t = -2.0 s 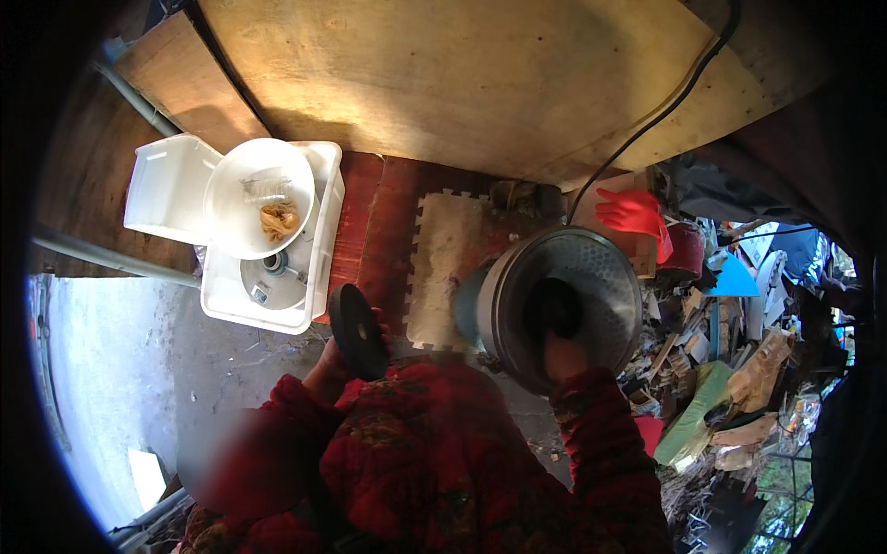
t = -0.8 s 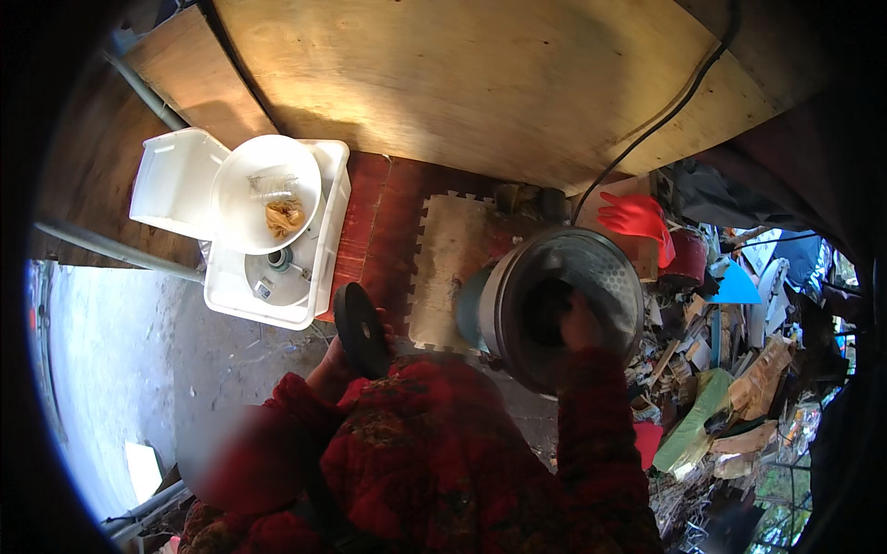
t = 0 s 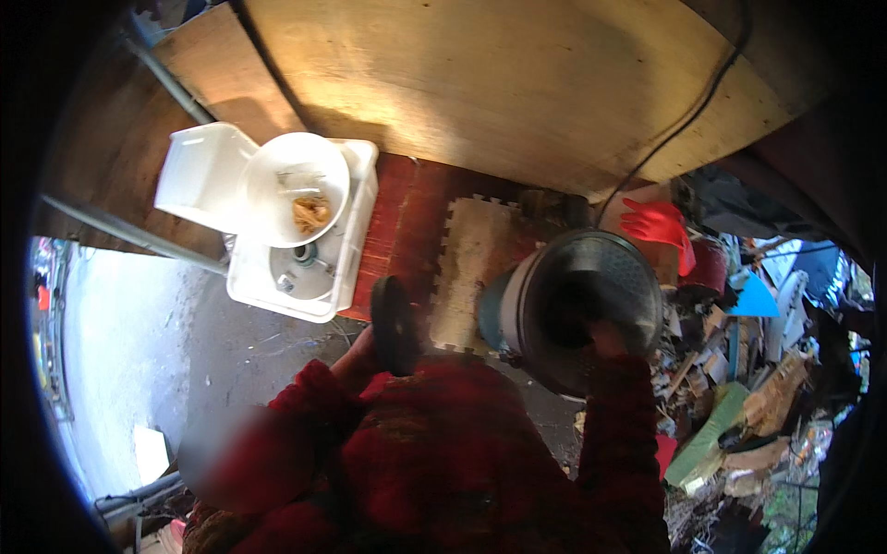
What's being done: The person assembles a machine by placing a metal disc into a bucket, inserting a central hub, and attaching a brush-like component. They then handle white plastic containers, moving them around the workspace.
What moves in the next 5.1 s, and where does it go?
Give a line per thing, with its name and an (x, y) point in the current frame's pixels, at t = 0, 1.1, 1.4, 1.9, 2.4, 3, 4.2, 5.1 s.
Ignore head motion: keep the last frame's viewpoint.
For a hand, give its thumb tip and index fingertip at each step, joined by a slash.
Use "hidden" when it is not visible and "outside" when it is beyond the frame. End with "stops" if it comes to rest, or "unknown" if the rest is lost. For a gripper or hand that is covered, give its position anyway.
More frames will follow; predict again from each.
black grinding disc: (395, 325) (573, 334) (564, 327) (562, 311) (581, 297) (558, 312) (566, 315) (561, 308)
left hand: (395, 326)/(417, 308) (574, 308)/(573, 319) (565, 301)/(564, 309) (569, 299)/(562, 300) (587, 321)/(588, 310) (555, 351)/(562, 319) (555, 374)/(566, 337) (563, 349)/(557, 320)
right hand: (584, 337)/(583, 325) (593, 313)/(605, 297) (581, 308)/(592, 289) (582, 305)/(589, 288) (573, 319)/(574, 305) (687, 247)/(687, 242) (683, 244)/(680, 241) (576, 421)/(575, 423)

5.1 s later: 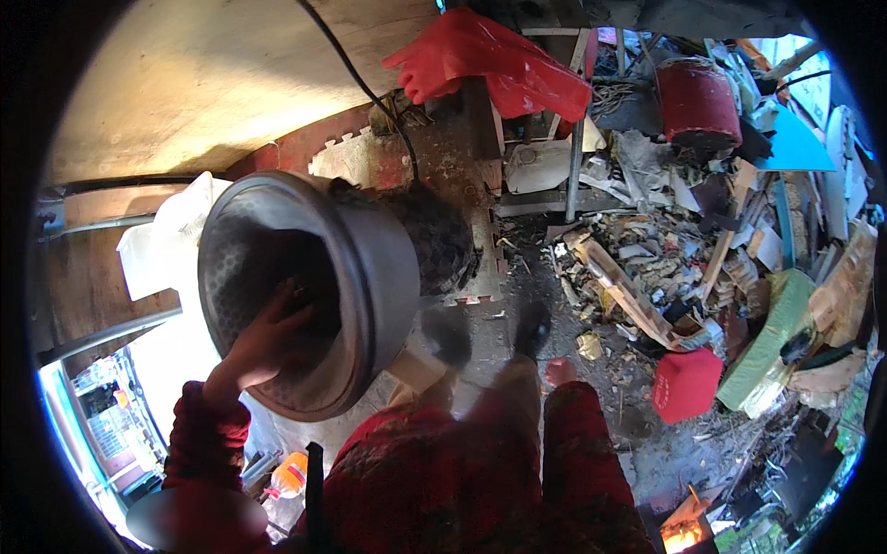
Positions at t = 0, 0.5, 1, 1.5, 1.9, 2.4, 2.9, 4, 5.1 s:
small metal hub piece: hidden hidden hidden (526, 260) (542, 322) hidden hidden hidden hidden
left hand: (308, 341)/(308, 298) (347, 347)/(341, 326) (359, 342)/(353, 326) (348, 348)/(344, 332) (301, 337)/(302, 312) (345, 441)/(321, 430) (374, 552)/(378, 543) outside outside
right hand: (547, 364)/(545, 366) (526, 293)/(526, 296) (515, 268)/(515, 268) (521, 259)/(520, 263) (555, 318)/(549, 320) (528, 374)/(531, 374) outside outside outside

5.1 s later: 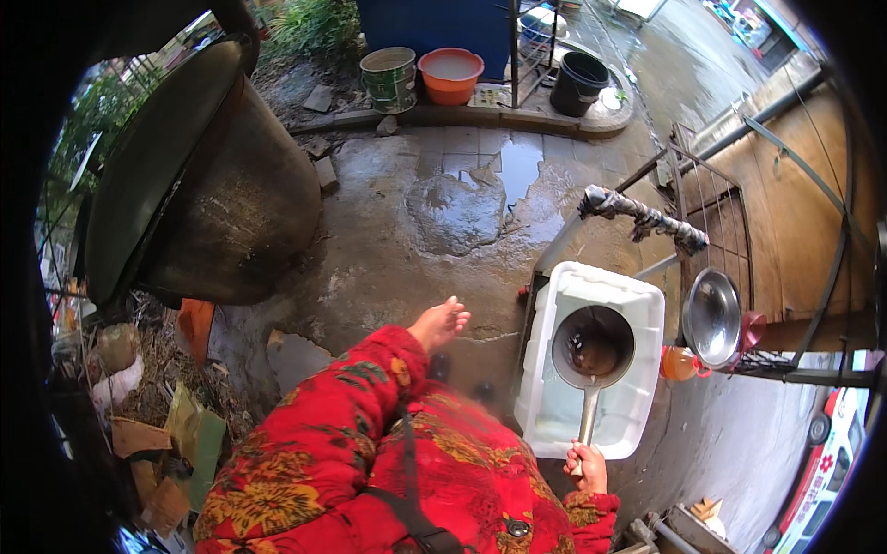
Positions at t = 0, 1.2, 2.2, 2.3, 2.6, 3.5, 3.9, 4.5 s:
small metal hub piece: hidden (476, 262) (359, 347) (356, 353) (351, 424) outside outside hidden
long-handled metal ladle: (593, 349) (507, 221) hidden hidden hidden hidden hidden (715, 415)
left hand: (454, 297)/(460, 307) (464, 241)/(480, 251) (354, 339)/(360, 342) (349, 347)/(355, 350) (332, 399)/(340, 402) outside outside outside
right hand: (577, 444)/(575, 442) (536, 382)/(539, 375) (655, 287)/(659, 279) (635, 287)/(640, 278) (516, 363)/(515, 356) outside outside outside

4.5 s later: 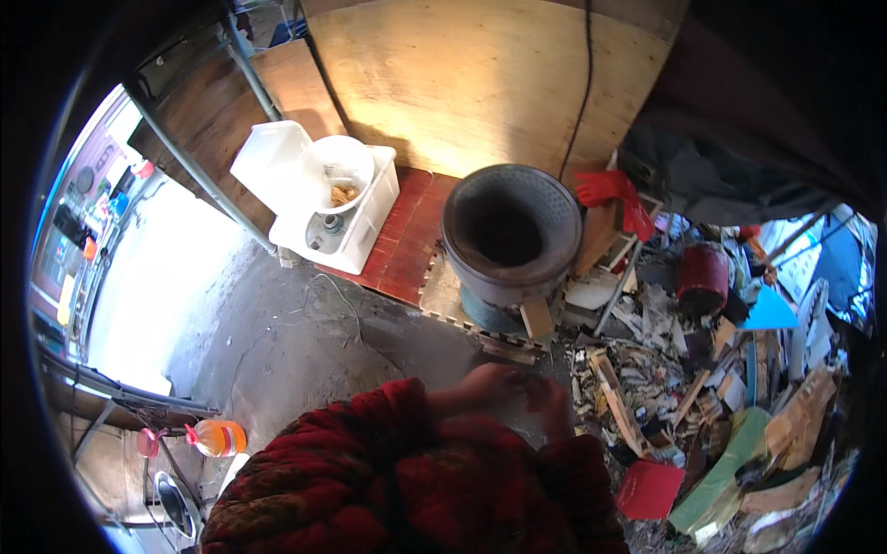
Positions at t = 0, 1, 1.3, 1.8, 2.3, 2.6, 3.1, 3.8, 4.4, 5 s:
small metal hub piece: hidden (382, 263) (370, 272) (387, 288) (408, 276) (403, 270) (398, 268) (406, 261) (415, 255) (423, 248)
left hand: (522, 389)/(521, 387) (387, 273)/(385, 265) (378, 281)/(379, 276) (378, 277)/(391, 283) (419, 282)/(412, 272) (415, 283)/(405, 268) (394, 275)/(403, 272) (404, 270)/(416, 268) (412, 271)/(419, 263) (424, 257)/(429, 260)
right hand: (536, 381)/(531, 393) (399, 270)/(396, 257) (387, 274)/(390, 275) (395, 280)/(403, 289) (405, 260)/(417, 273) (407, 269)/(423, 273) (408, 273)/(410, 275) (417, 271)/(424, 271) (427, 274)/(430, 269) (436, 265)/(441, 263)

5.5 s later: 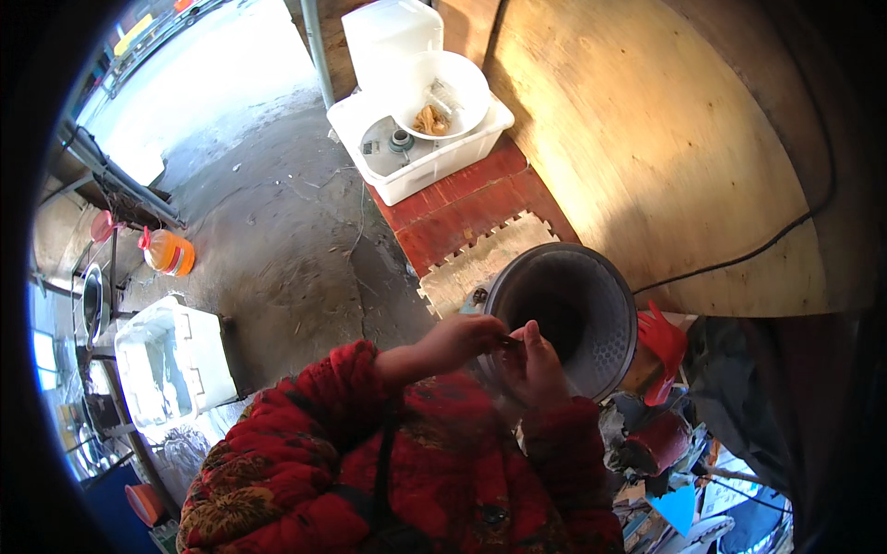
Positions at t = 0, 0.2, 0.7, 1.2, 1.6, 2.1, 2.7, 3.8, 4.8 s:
small metal hub piece: (509, 343) (544, 334) (552, 332) (552, 327) (552, 327) (552, 327) hidden hidden hidden
small black locking nut: hidden hidden hidden hidden hidden (692, 349) (603, 336) (546, 334) (541, 333)
left hand: (497, 344)/(504, 340) (529, 337)/(543, 322) (513, 329)/(518, 321) (509, 312)/(512, 313) (466, 293)/(470, 309) (495, 345)/(492, 354) (576, 342)/(574, 336) (548, 319)/(551, 317) (552, 314)/(550, 315)
right hand: (532, 325)/(510, 338) (556, 333)/(553, 330) (557, 331)/(562, 324) (639, 368)/(633, 370) (675, 372)/(673, 376) (688, 358)/(687, 361) (615, 338)/(613, 336) (545, 334)/(554, 330) (549, 318)/(541, 330)

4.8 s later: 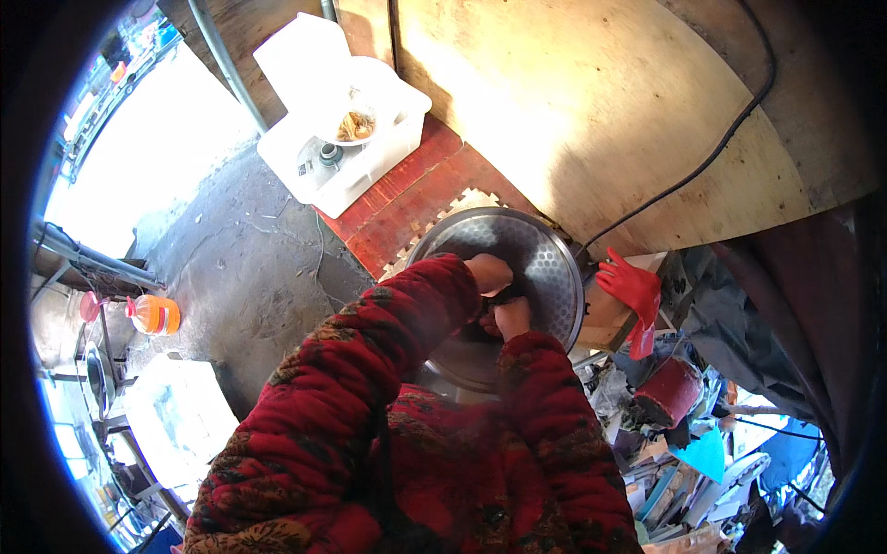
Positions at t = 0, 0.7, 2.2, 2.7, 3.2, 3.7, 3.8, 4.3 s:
small black locking nut: (489, 307) hidden (494, 299) (498, 300) (499, 299) (507, 303) (508, 303) (499, 300)
left hand: (496, 286)/(496, 287) (476, 288)/(478, 285) (481, 292)/(479, 288) stops
right hand: (493, 291)/(490, 305) (598, 309)/(600, 301) (496, 302)/(496, 295) (499, 301)/(498, 297) (505, 304)/(502, 292) (514, 307)/(511, 296) (518, 308)/(515, 299) (502, 303)/(498, 293)

